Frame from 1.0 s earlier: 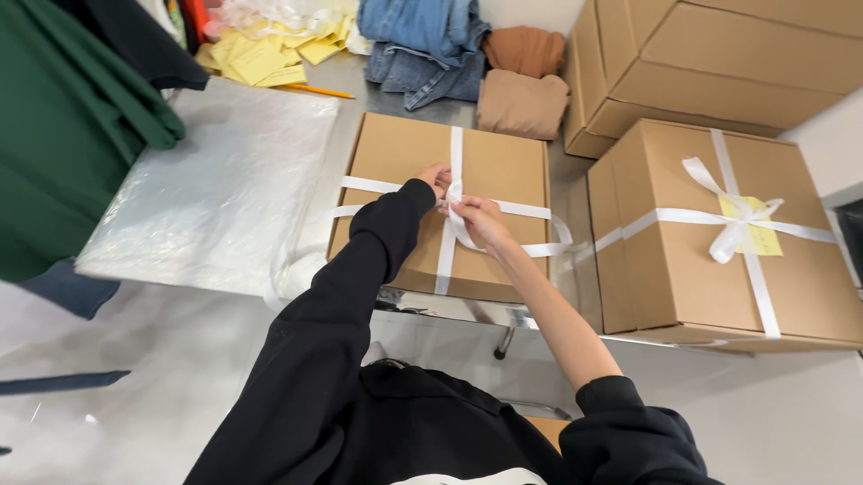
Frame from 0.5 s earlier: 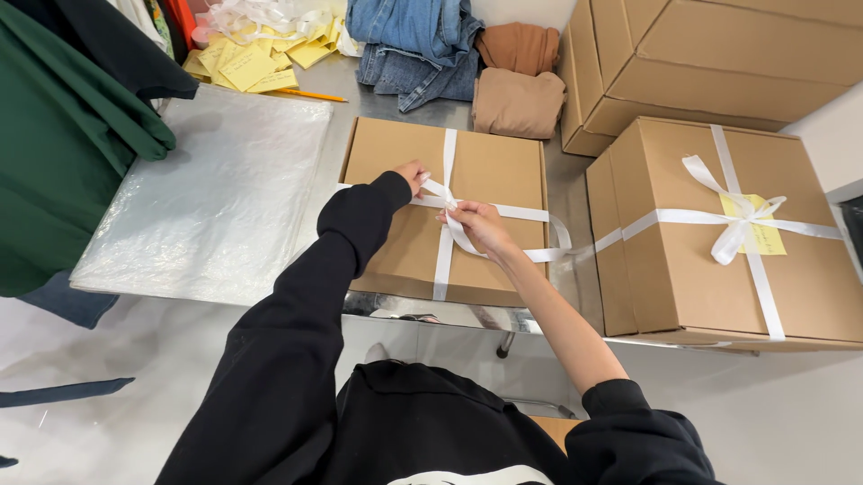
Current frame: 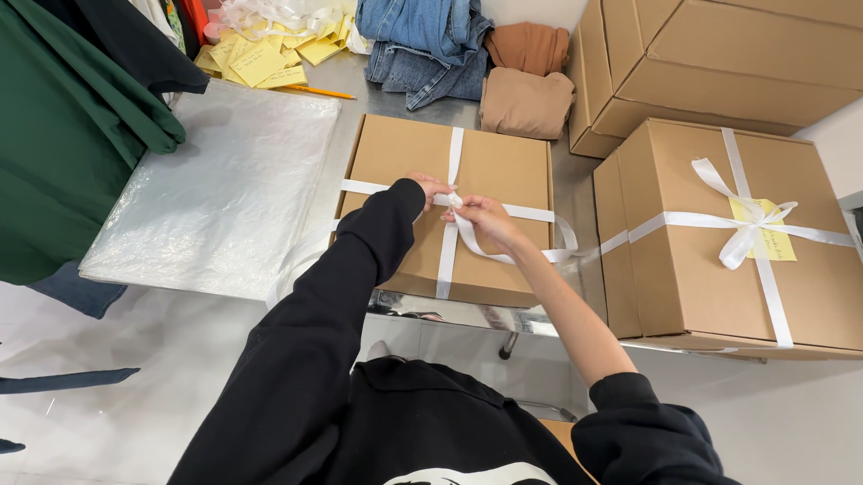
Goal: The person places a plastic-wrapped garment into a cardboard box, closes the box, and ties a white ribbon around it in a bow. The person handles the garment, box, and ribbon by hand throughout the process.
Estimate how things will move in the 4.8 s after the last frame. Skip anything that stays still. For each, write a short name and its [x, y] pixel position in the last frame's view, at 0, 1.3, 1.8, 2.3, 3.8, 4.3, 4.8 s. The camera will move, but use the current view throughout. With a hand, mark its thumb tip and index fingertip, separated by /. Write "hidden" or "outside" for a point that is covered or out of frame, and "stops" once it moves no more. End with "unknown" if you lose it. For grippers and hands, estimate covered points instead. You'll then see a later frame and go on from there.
left hand: [454, 191]/[449, 191] [439, 196]/[433, 191] [434, 209]/[431, 216] [469, 260]/[480, 266] [432, 215]/[422, 208] [420, 182]/[388, 184] [427, 238]/[425, 241]
right hand: [449, 208]/[450, 206] [488, 197]/[460, 186] [474, 200]/[450, 205] [468, 196]/[446, 204] [470, 193]/[447, 196] stops

